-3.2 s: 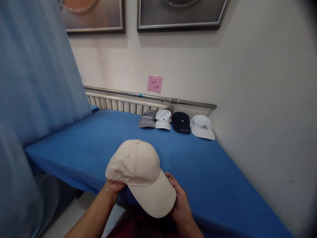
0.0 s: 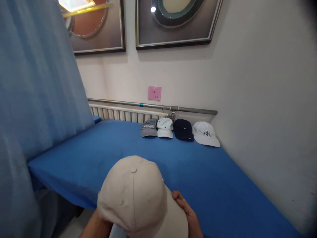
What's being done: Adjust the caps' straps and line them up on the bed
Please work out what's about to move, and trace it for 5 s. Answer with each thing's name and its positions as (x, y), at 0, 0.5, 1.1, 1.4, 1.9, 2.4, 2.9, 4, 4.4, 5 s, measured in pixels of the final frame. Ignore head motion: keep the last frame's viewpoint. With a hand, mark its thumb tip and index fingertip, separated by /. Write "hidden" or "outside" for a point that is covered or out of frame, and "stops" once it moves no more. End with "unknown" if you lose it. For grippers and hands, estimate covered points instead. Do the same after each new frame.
beige baseball cap: (140, 200) (149, 187) (150, 179) (150, 182) (147, 182) stops
right hand: (174, 197)/(174, 200) (175, 191)/(174, 190) (176, 189)/(176, 188) (175, 190)/(174, 189) (172, 193)/(171, 190) (171, 194)/(170, 191) (171, 195)/(171, 191) (185, 187)/(170, 180) (186, 187)/(171, 182) (186, 188)/(171, 185)

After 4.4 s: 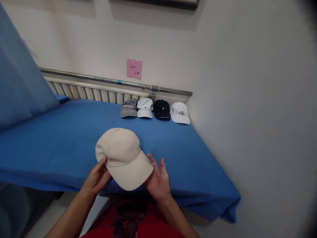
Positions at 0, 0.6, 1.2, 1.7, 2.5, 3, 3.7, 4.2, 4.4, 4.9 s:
beige baseball cap: (124, 157) (124, 157) (133, 149) (135, 148) (120, 136) (127, 143) (135, 154) (134, 155) (130, 158) (123, 159)
left hand: (109, 156)/(113, 149) (108, 155)/(112, 149) (119, 161)/(115, 154) (129, 174)/(130, 155) (108, 151)/(110, 144) (120, 162)/(118, 152) (123, 184)/(124, 195) (132, 147)/(134, 143) (130, 137)/(129, 133) (122, 136)/(119, 127)
right hand: (160, 156)/(148, 154) (160, 156)/(148, 156) (159, 158)/(148, 156) (154, 163)/(144, 160) (148, 169)/(141, 169) (143, 167)/(139, 161) (139, 166)/(135, 163) (136, 170)/(131, 167) (134, 172)/(129, 171) (134, 173)/(128, 171)

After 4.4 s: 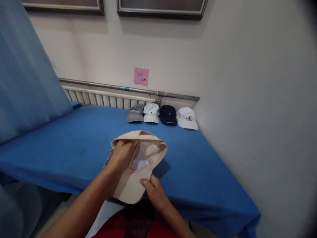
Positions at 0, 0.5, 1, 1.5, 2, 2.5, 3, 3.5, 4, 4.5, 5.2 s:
beige baseball cap: (137, 163) (130, 164) (131, 166) (130, 165) stops
left hand: (137, 143)/(137, 138) (129, 141)/(127, 133) (136, 161)/(137, 156) (131, 174)/(134, 172) (128, 178)/(134, 176) (129, 177)/(135, 172) (130, 169)/(135, 167) (135, 160)/(138, 157) (134, 160)/(137, 155) (135, 161)/(138, 157) (135, 162)/(138, 159)

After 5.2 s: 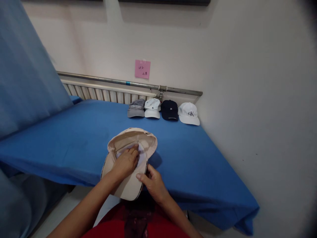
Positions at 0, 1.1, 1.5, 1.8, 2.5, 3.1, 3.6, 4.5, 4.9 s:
left hand: (136, 156)/(139, 153) (135, 157)/(138, 152) (135, 156)/(137, 158) (134, 157)/(135, 158) (132, 156)/(134, 157) (131, 156)/(133, 156) (131, 157)/(133, 158) stops
right hand: (137, 174)/(136, 166) (137, 175)/(136, 167) (137, 174)/(136, 167) (137, 175)/(136, 168) (137, 175)/(137, 170) stops

